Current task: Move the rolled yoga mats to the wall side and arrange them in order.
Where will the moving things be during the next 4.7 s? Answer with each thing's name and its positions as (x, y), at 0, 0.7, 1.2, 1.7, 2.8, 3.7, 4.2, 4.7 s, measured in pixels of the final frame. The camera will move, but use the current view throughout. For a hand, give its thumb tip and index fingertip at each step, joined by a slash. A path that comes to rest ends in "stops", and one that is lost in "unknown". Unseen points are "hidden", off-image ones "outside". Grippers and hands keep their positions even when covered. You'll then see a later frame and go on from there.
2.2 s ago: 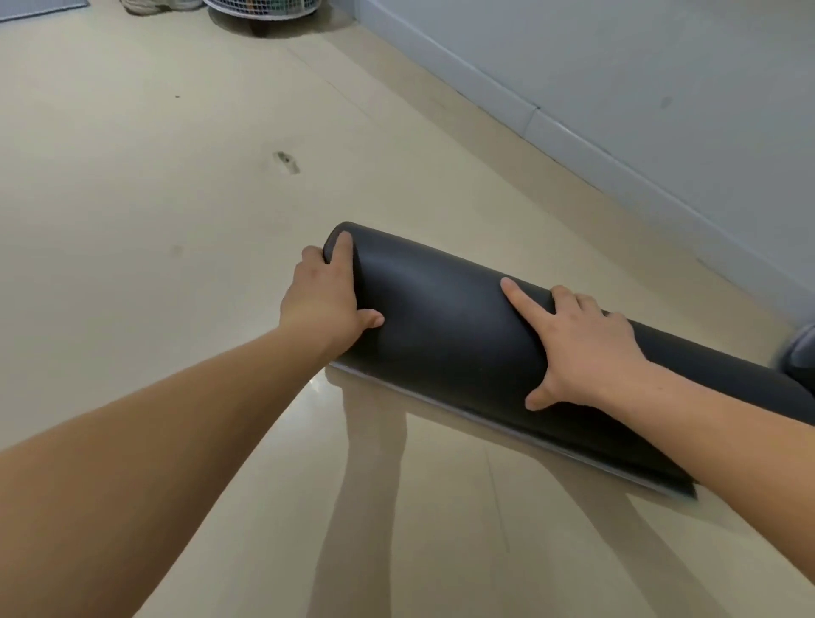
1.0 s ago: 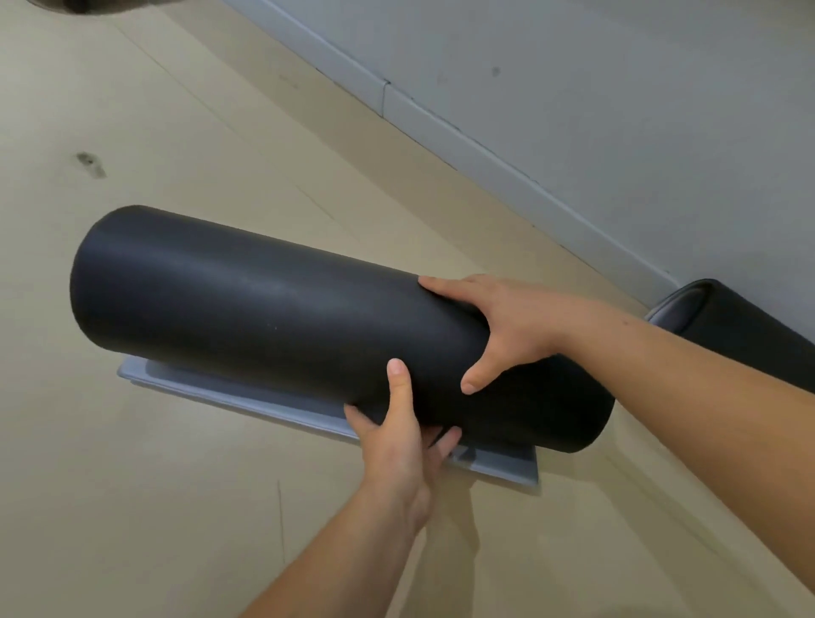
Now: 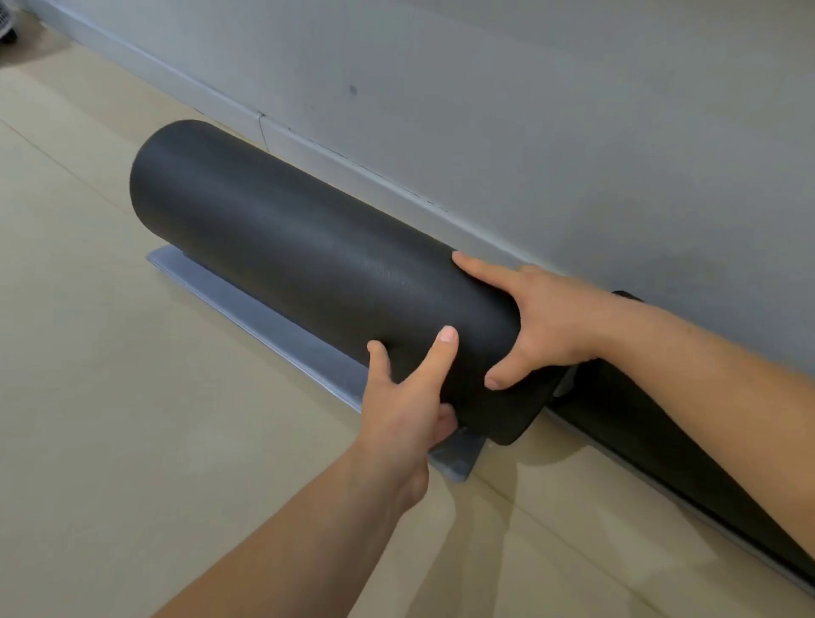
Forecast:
rolled black yoga mat: (341, 274) (373, 230) (383, 239) (406, 208) stops
left hand: (456, 333)/(377, 339) (476, 290)/(415, 300) (486, 323)/(437, 321) (346, 388)/(341, 401) unknown
right hand: (486, 388)/(456, 247) (497, 327)/(485, 223) (530, 349)/(510, 254) (379, 360)/(383, 324) unknown

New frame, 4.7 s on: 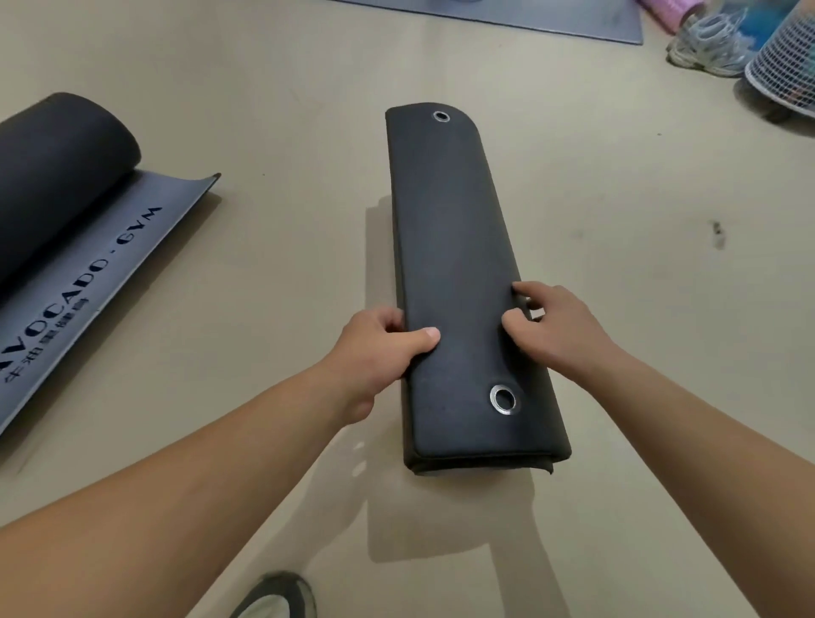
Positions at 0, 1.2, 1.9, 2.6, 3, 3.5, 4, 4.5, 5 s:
rolled black yoga mat: (461, 280) (550, 314) (608, 398) (687, 391) outside outside hidden hidden hidden
left hand: (433, 339)/(423, 340) (489, 377)/(518, 283) (416, 392)/(353, 291) (517, 359)/(497, 253) (674, 465)/(685, 343) outside outside outside unknown
right hand: (507, 309)/(503, 290) (489, 390)/(520, 393) (524, 463)/(516, 310) (618, 450)/(686, 332) outside outside outside unknown

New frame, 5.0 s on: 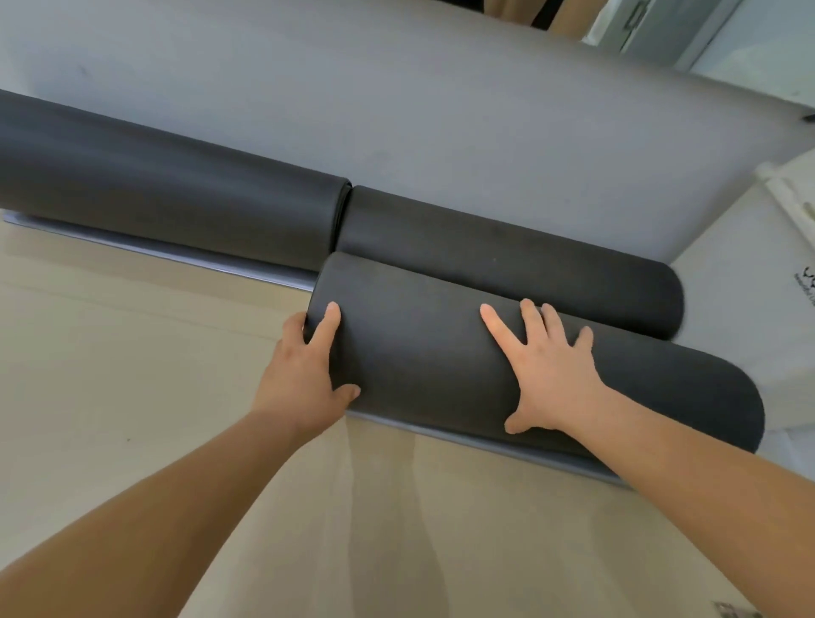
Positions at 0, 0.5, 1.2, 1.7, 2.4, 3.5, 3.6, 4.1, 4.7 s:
rolled black yoga mat: (528, 363) (525, 358) (402, 325) hidden hidden hidden hidden hidden hidden
left hand: (360, 385)/(330, 301) (346, 381)/(322, 310) (80, 498)/(81, 417) unknown
right hand: (497, 428)/(486, 296) (495, 412)/(491, 294) (147, 411)/(162, 382) outside unknown

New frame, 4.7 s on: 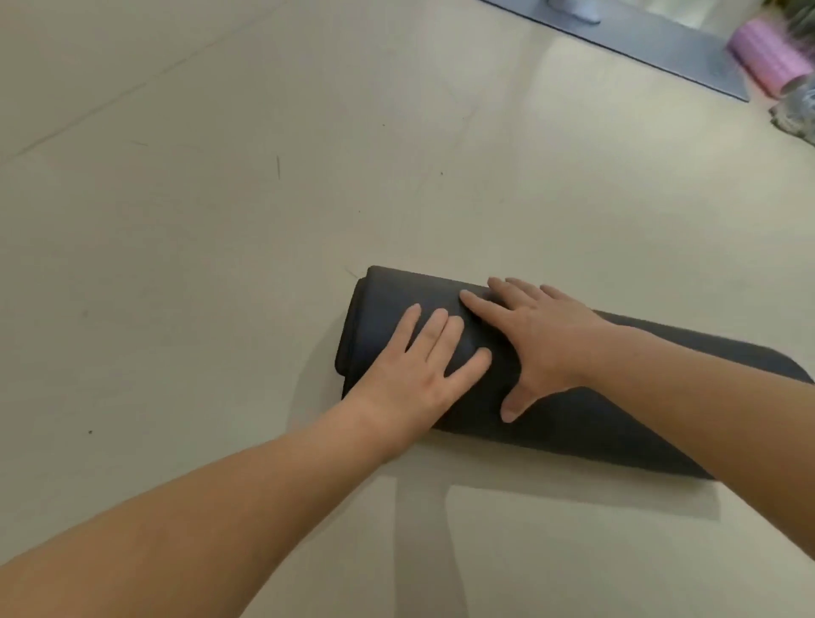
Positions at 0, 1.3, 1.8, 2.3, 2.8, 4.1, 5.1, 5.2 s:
rolled black yoga mat: (560, 376) (682, 474) (666, 530) (633, 533) (679, 453) (738, 486) (745, 513) (751, 509)
left hand: (419, 406)/(477, 341) (452, 388)/(468, 299) (447, 490)/(485, 350) (468, 488)/(585, 393) (529, 435)/(626, 371) (588, 425)/(566, 322) (590, 417)/(563, 327) (594, 417)/(597, 333)
right hand: (499, 416)/(461, 281) (540, 492)/(573, 369) (590, 568)/(590, 410) outside/(628, 452) (695, 542)/(671, 415) (669, 552)/(680, 418) (651, 569)/(655, 418) (656, 570)/(662, 420)

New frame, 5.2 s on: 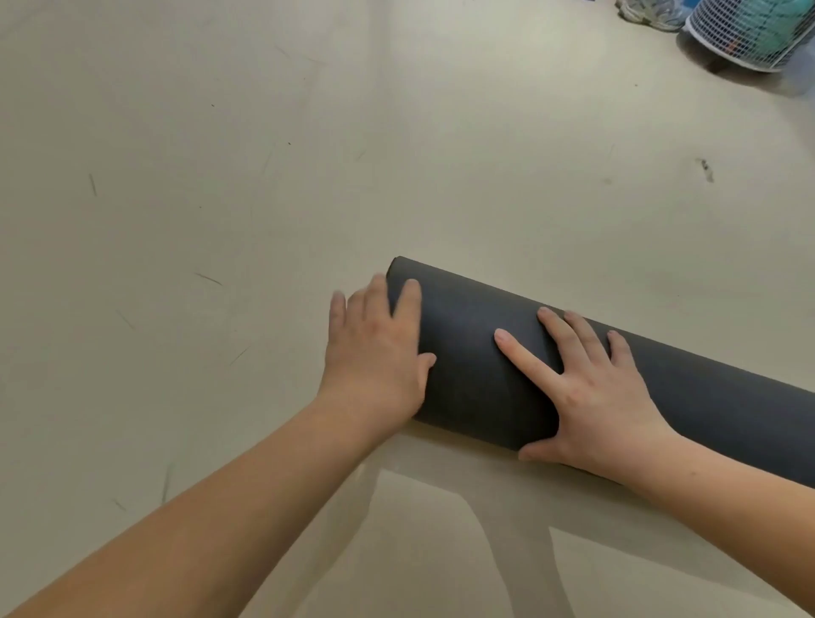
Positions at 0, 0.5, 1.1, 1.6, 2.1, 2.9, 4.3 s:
rolled black yoga mat: (599, 389) (632, 401) (705, 389) (707, 378) outside outside outside
left hand: (433, 351)/(412, 266) (494, 404)/(515, 311) (681, 424)/(607, 354) (746, 415)/(625, 367) outside/(792, 332) outside outside
right hand: (523, 473)/(502, 332) (651, 491)/(626, 328) (748, 455)/(685, 307) (767, 440)/(708, 312) outside outside outside

